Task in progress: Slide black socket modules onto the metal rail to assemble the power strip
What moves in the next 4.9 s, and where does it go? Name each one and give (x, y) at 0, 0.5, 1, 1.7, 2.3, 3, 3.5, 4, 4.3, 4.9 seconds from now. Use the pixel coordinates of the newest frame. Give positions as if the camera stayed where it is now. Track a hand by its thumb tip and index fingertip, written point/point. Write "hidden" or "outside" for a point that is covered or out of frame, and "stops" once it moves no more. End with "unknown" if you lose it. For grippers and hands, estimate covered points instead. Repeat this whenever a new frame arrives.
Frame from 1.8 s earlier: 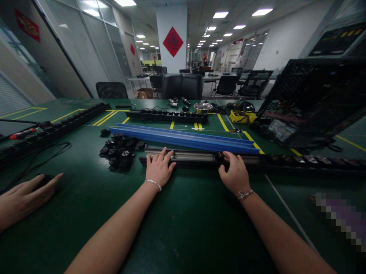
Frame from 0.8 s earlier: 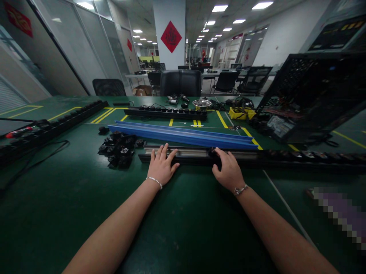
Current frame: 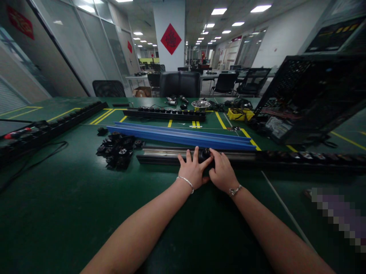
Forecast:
black socket module: (205, 153) (204, 152) (200, 152) (193, 152) (188, 152) (182, 151) (171, 151) (160, 150) (156, 151) (147, 153)
right hand: (213, 168)/(209, 150) (213, 167)/(209, 150) (215, 166)/(211, 154) (214, 166)/(211, 154) (214, 165)/(211, 153) (214, 165)/(211, 153) (214, 166)/(211, 157) (214, 166)/(212, 160) stops

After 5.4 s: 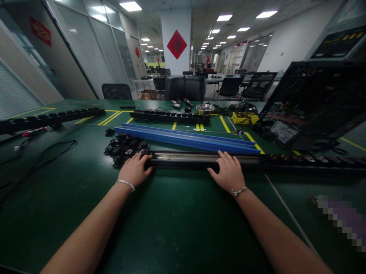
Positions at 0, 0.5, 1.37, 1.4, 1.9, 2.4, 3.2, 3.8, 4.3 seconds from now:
black socket module: hidden hidden hidden hidden hidden hidden hidden (252, 159) (240, 159)
left hand: (151, 167)/(151, 157) (150, 167)/(150, 153) (136, 160)/(134, 154) (136, 160)/(133, 154) (124, 158)/(120, 158) (144, 160)/(144, 160) (191, 168)/(193, 156) stops
right hand: (210, 168)/(216, 164) (210, 167)/(216, 164) (210, 167)/(216, 165) (210, 167)/(216, 165) (211, 168)/(216, 164) (211, 167)/(216, 165) (247, 156)/(259, 147) (247, 158)/(254, 152) (235, 159)/(240, 152)

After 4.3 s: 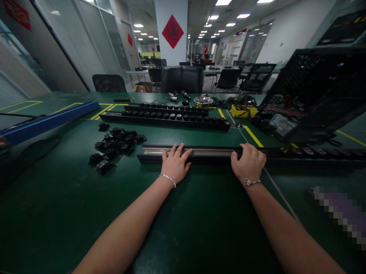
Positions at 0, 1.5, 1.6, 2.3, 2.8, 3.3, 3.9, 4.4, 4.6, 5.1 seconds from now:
black socket module: (239, 152) (221, 153) (220, 153) (212, 150) (204, 150) (198, 151) (197, 150) (195, 150) (194, 150) (189, 150)
left hand: (189, 163)/(191, 150) (189, 164)/(193, 148) (189, 164)/(193, 147) (190, 167)/(196, 148) (191, 171)/(200, 153) (195, 171)/(206, 152) (199, 169)/(203, 152) (198, 169)/(202, 151) (198, 169)/(201, 151) (191, 168)/(195, 151)
right hand: (235, 153)/(239, 145) (218, 158)/(220, 146) (219, 159)/(219, 145) (216, 161)/(216, 149) (209, 164)/(207, 149) (207, 168)/(202, 150) (214, 163)/(209, 148) (208, 164)/(208, 150) unknown

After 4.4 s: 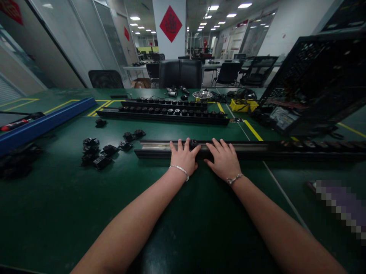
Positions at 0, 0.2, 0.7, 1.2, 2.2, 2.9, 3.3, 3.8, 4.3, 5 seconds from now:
black socket module: (193, 145) (193, 144) (187, 144) (184, 144) hidden (156, 144) (151, 144) (143, 144) (135, 146) (117, 140)
left hand: (197, 164)/(200, 146) (196, 164)/(200, 146) (189, 163)/(193, 145) (187, 163)/(191, 146) unknown

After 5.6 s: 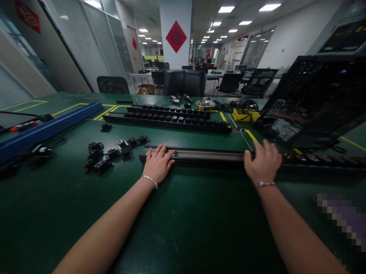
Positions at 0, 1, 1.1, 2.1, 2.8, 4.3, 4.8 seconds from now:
black socket module: hidden (263, 157) (262, 157) (251, 156) (243, 156) (221, 154) (214, 154)
right hand: (246, 152)/(254, 143) (260, 158)/(263, 149) (258, 158)/(262, 149) (253, 161)/(253, 148) (250, 162)/(252, 146) (223, 159)/(224, 153) (219, 162)/(217, 152)

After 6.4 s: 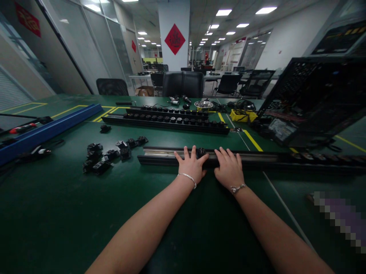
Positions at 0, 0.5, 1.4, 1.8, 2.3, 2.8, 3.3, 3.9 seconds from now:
black socket module: (201, 153) (193, 152) (172, 152) (167, 152) (161, 151) (150, 151) (141, 151) (138, 150)
left hand: (206, 172)/(208, 155) (199, 170)/(200, 154) (178, 166)/(178, 152) (174, 166)/(174, 153) (166, 166)/(167, 153) (156, 164)/(156, 152) (149, 163)/(148, 151) (148, 163)/(145, 152)

